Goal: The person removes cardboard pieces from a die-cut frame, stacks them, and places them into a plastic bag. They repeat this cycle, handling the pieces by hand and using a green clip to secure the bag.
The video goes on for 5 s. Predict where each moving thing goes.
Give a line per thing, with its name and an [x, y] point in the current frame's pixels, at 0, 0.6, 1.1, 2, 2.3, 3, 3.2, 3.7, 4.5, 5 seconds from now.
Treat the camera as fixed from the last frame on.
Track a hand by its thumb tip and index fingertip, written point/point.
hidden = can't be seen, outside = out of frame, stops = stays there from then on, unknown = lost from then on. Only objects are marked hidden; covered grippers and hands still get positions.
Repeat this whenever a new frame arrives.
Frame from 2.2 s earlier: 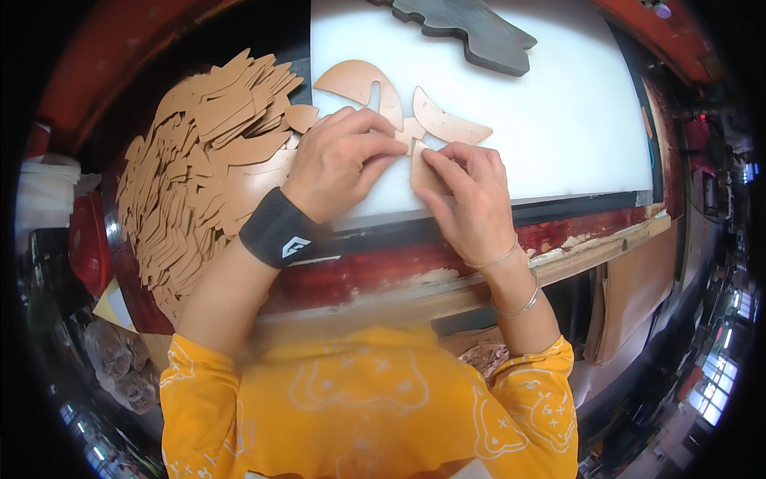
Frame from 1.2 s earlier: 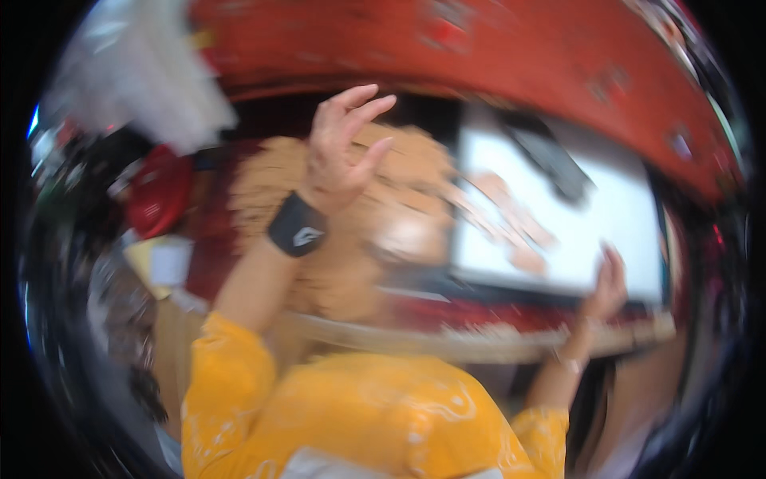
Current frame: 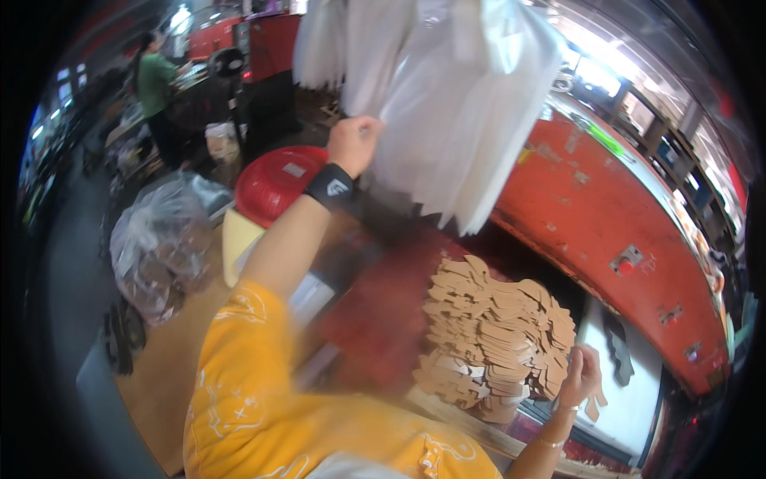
clear plastic bag: [389, 144] [214, 417] [161, 423] [139, 417] [126, 420] [120, 396] [139, 387] [198, 382] [209, 368] [173, 436]
left hand: [378, 126]/[373, 129] [207, 396]/[191, 374] [133, 421]/[135, 408] [109, 411]/[111, 400] [94, 403]/[98, 394] [85, 370]/[93, 371] [99, 367]/[96, 354] [165, 359]/[175, 356] [196, 374]/[195, 363] [153, 402]/[147, 380]
right hand: [579, 352]/[576, 350] [239, 417]/[218, 405] [173, 406]/[154, 383] [152, 385]/[143, 374] [145, 399]/[130, 388] [120, 349]/[115, 350] [142, 333]/[137, 323] [373, 384]/[375, 378] [228, 378]/[221, 359] [183, 428]/[180, 422]

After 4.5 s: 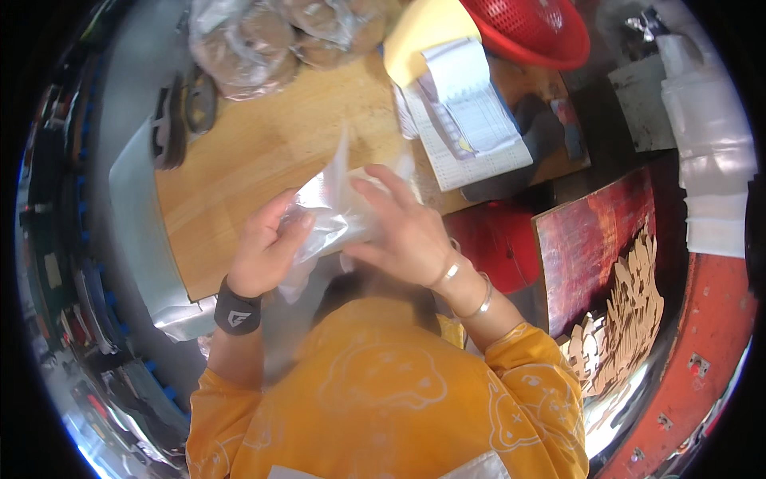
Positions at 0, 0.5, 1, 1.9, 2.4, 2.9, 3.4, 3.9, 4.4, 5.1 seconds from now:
clear plastic bag: [335, 213] [235, 322] [242, 338] [388, 362] [392, 354] [404, 353] [407, 336] [397, 318] [404, 317] [396, 323]
left hand: [308, 220]/[309, 194] [213, 278]/[209, 248] [268, 359]/[258, 339] [401, 377]/[400, 368] [415, 357]/[411, 350] [422, 353]/[423, 344] [418, 348]/[420, 342] [372, 344]/[377, 335] [331, 353]/[331, 349] [377, 354]/[378, 348]
right hand: [365, 238]/[365, 202] [257, 312]/[250, 294] [287, 370]/[295, 353] [399, 369]/[400, 365] [430, 354]/[437, 353] [425, 354]/[432, 351] [427, 346]/[435, 341] [438, 299]/[439, 294] [487, 250]/[471, 245] [443, 326]/[445, 315]

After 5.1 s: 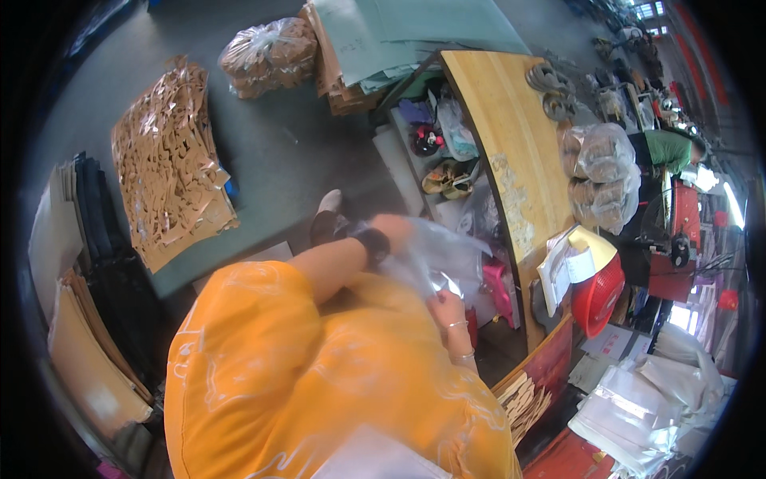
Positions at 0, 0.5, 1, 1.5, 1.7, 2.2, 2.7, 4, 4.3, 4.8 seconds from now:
clear plastic bag: [437, 254] [660, 214] [699, 230] [344, 173] [329, 171] [354, 147] [349, 145] [455, 50] outside outside
thin crumpled plastic bag: [452, 122] [452, 122] [452, 122] [452, 122] [451, 120] [395, 125] [399, 131] [525, 86] [463, 52] [566, 63]
left hand: [397, 240]/[397, 239] [550, 153]/[594, 139] [612, 229]/[642, 225] [301, 200]/[306, 180] [356, 232]/[366, 231] [377, 156]/[376, 167] [381, 171]/[382, 172] outside [436, 34]/[430, 31] outside
right hand: [431, 299]/[437, 297] [615, 274]/[624, 267] [632, 302]/[642, 288] [454, 219]/[455, 214] [444, 152]/[452, 143] [379, 171]/[377, 166] [407, 154]/[416, 151] [619, 139]/[617, 135] [516, 173]/[518, 169] [668, 180]/[668, 163]

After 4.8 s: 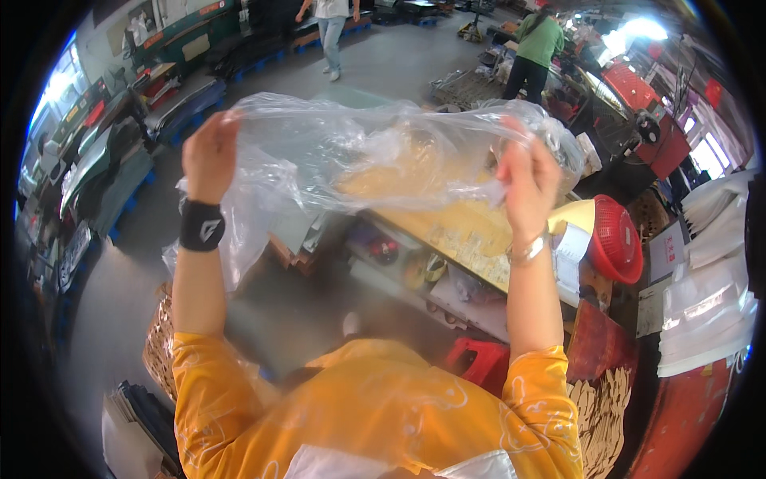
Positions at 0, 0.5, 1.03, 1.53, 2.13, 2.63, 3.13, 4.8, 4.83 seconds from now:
clear plastic bag: [233, 239] [238, 247] [284, 244] [325, 189] [353, 197] [471, 213] [481, 204] [513, 210] [512, 210]
thin crumpled plastic bag: [371, 156] [377, 216] [418, 207] [469, 146] [445, 190] [524, 177] [517, 174] [630, 273] [632, 271]
left hand: [227, 123]/[226, 117] [231, 197]/[224, 171] [280, 166]/[299, 163] [304, 116]/[310, 98] [392, 212]/[389, 219] [480, 186]/[480, 194] [485, 195]/[487, 179] [522, 202]/[519, 206] [521, 202]/[518, 206]
right hand: [513, 156]/[506, 138] [519, 232]/[516, 210] [520, 207]/[491, 192] [514, 117]/[505, 95] [568, 240]/[569, 236] [635, 225]/[644, 227] [488, 210]/[479, 202] [607, 281]/[612, 281] [610, 280]/[614, 279]

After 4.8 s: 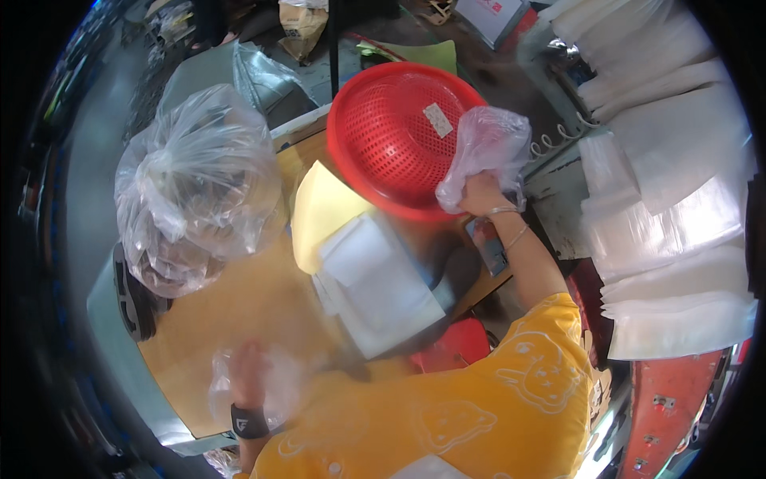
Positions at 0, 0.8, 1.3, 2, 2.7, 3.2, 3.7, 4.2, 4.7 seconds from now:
clear plastic bag: [261, 383] [234, 415] [243, 427] [219, 401] [145, 353] [228, 392] [238, 420] [240, 398] [226, 359]
thin crumpled plastic bag: [488, 152] [482, 155] [473, 158] [473, 170] stops
left hand: [253, 348]/[256, 340] [239, 366]/[242, 355] [226, 386]/[229, 375] [169, 397]/[150, 383] [167, 418]/[153, 393] [193, 412]/[181, 395] [145, 433]/[131, 419] [172, 419]/[156, 404] [205, 400]/[199, 386]
right hand: [462, 193]/[466, 176] [445, 194]/[446, 189] [427, 199]/[441, 192] [200, 347]/[184, 336] [245, 361]/[226, 337] [284, 347]/[265, 332] [265, 318]/[260, 310] [282, 300]/[263, 287] [318, 340]/[295, 318]

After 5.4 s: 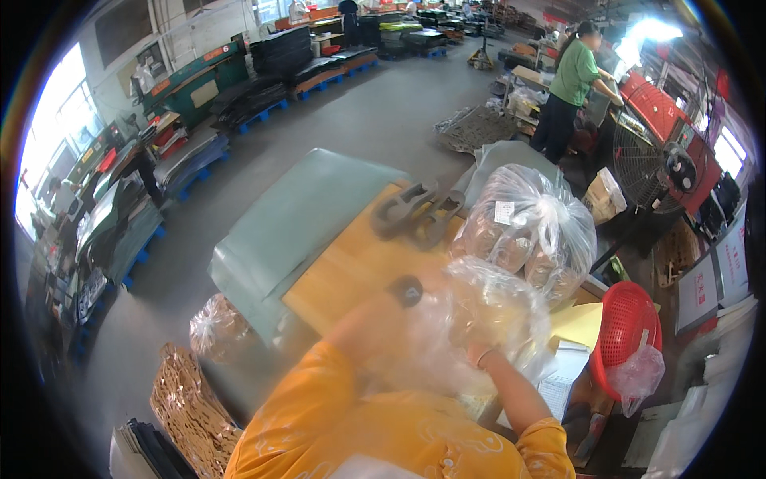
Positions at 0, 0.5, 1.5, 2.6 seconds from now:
clear plastic bag: [479, 323] [464, 321] [464, 339] [449, 351]
left hand: [449, 279]/[441, 277] [462, 336]/[463, 332] [425, 344]/[433, 333] [414, 352]/[424, 330]
right hand: [471, 347]/[468, 346] [470, 355]/[466, 353] [458, 359]/[459, 350] [485, 344]/[484, 340]

